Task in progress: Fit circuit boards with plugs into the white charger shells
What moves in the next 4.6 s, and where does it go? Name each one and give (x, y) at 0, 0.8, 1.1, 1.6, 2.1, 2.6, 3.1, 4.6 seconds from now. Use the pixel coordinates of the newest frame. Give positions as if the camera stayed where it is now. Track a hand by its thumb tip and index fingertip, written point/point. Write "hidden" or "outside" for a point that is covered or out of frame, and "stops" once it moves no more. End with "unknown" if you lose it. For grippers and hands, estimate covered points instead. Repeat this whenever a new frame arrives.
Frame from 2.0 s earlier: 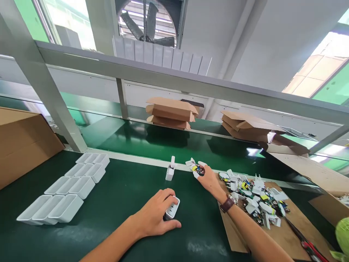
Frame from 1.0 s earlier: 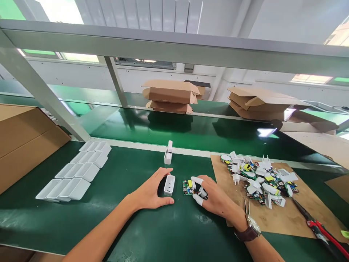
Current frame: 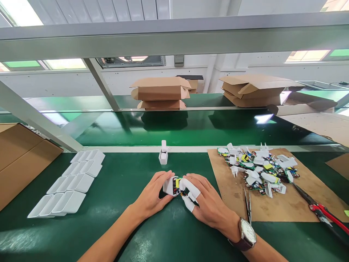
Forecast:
circuit board with white plug: (181, 186) (181, 186) (181, 187) (180, 186) (180, 185) (180, 187) (180, 187) (173, 183)
right hand: (169, 191)/(158, 177) (168, 190)/(158, 177) (167, 190)/(158, 176) (166, 191)/(158, 177) (168, 191)/(159, 178) (167, 190)/(158, 177) (165, 192)/(157, 177) (162, 188)/(152, 188)

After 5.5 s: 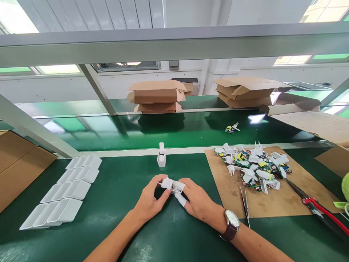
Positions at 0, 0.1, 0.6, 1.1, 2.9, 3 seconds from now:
white charger shell: (176, 188) (175, 188) (178, 188) (180, 175) (163, 150) (163, 150)
circuit board with white plug: (170, 184) (172, 180) (174, 176) (189, 165) (163, 140) (163, 140)
circuit board with white plug: (232, 129) (232, 129) (232, 129) (232, 129) hidden (188, 137)
left hand: (144, 185)/(142, 173) (148, 192)/(141, 170) (150, 195)/(146, 173) (147, 184)/(144, 166) (150, 179)/(151, 171) (148, 177)/(149, 170)
right hand: (156, 190)/(150, 186) (155, 187)/(150, 182) (155, 182)/(148, 182) (158, 173)/(158, 165) unknown

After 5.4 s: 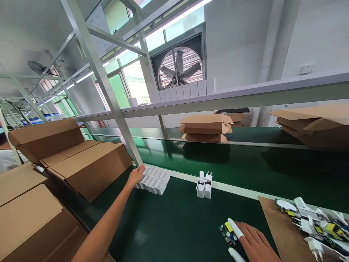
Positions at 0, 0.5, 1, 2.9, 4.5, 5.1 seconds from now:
circuit board with white plug: (229, 233) (237, 239) (240, 242) outside stops
white charger shell: hidden hidden hidden (220, 260) (204, 256) (225, 253)
bunch of empty white charger shells: (153, 179) (152, 182) (154, 183) (140, 182) stops
circuit board with white plug: hidden outside outside (343, 193) (294, 233) (294, 233)
left hand: (123, 162)/(120, 167) (138, 179)/(137, 169) (140, 165)/(138, 164) (187, 247)/(189, 210) (183, 240)/(185, 207) (189, 244)/(192, 208)
right hand: (218, 247)/(206, 230) (214, 239)/(204, 225) (211, 237)/(202, 221) (257, 170)/(259, 170) (317, 198)/(312, 186) outside/(215, 231)

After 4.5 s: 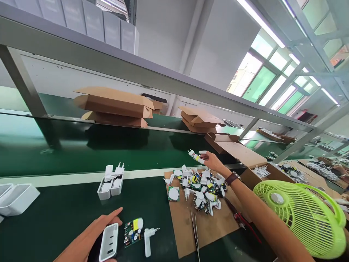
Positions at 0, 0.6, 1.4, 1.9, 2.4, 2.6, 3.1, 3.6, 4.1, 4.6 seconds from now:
circuit board with white plug: (138, 233) (138, 233) (141, 216) (131, 226) (131, 226) (130, 226) (129, 227) (130, 226) (128, 240) (115, 226)
white charger shell: (109, 242) (127, 225) (123, 219) (121, 224) (121, 225) (121, 226) (121, 227) (121, 226) (130, 222) (129, 212)
left hand: (86, 245)/(94, 203) (94, 244)/(102, 201) (89, 239)/(93, 199) (88, 235)/(93, 205) (89, 236)/(95, 206) (90, 236)/(94, 204) (91, 238)/(95, 205) (92, 238)/(95, 205) (94, 244)/(102, 203) (91, 229)/(95, 196)
right hand: (173, 157)/(172, 152) (129, 239)/(122, 213) (124, 220)/(115, 205) (118, 232)/(105, 220) (118, 232)/(104, 220) (118, 232)/(105, 219) (116, 234)/(103, 220) (118, 233)/(104, 219) (107, 244)/(102, 221) (102, 229)/(89, 221)

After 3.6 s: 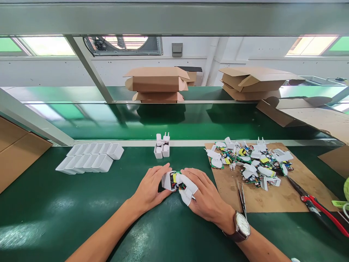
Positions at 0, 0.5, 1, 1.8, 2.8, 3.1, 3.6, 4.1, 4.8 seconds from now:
circuit board with white plug: (178, 181) (177, 190) (164, 179) (166, 184) (166, 183) (181, 165) (176, 169) stops
white charger shell: (167, 181) (174, 180) (173, 173) (175, 182) (174, 181) (174, 180) (175, 183) stops
right hand: (166, 185)/(154, 172) (158, 189)/(153, 174) (153, 179)/(144, 172) (163, 184)/(153, 186) (156, 182)/(148, 177) (155, 173)/(147, 171) (153, 175)/(145, 174) (153, 174)/(145, 176) (152, 177)/(146, 174)

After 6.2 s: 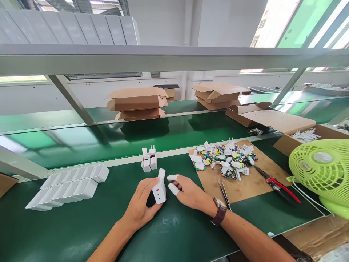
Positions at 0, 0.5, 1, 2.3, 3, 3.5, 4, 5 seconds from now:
circuit board with white plug: (161, 175) (163, 172) (162, 170) (159, 170) (158, 171) (159, 172) (166, 170) (161, 149)
white charger shell: (159, 193) (165, 187) (165, 186) (164, 186) (164, 187) (164, 188) (163, 187) (161, 160)
metal tweezers: (225, 195) (225, 195) (215, 185) (179, 181) (176, 186) (190, 184) (215, 180) (212, 181)
left hand: (135, 192)/(136, 177) (139, 192)/(141, 179) (139, 192)/(141, 180) (142, 192)/(142, 180) (142, 192)/(142, 181) (140, 192)/(142, 179) (137, 194)/(138, 181) (127, 181)/(127, 170)
right hand: (145, 183)/(140, 178) (209, 186)/(190, 182) (188, 185)/(183, 182) (154, 185)/(149, 188) (152, 190)/(147, 190) (164, 184)/(161, 183) (201, 188)/(189, 190) (139, 157)/(142, 150)

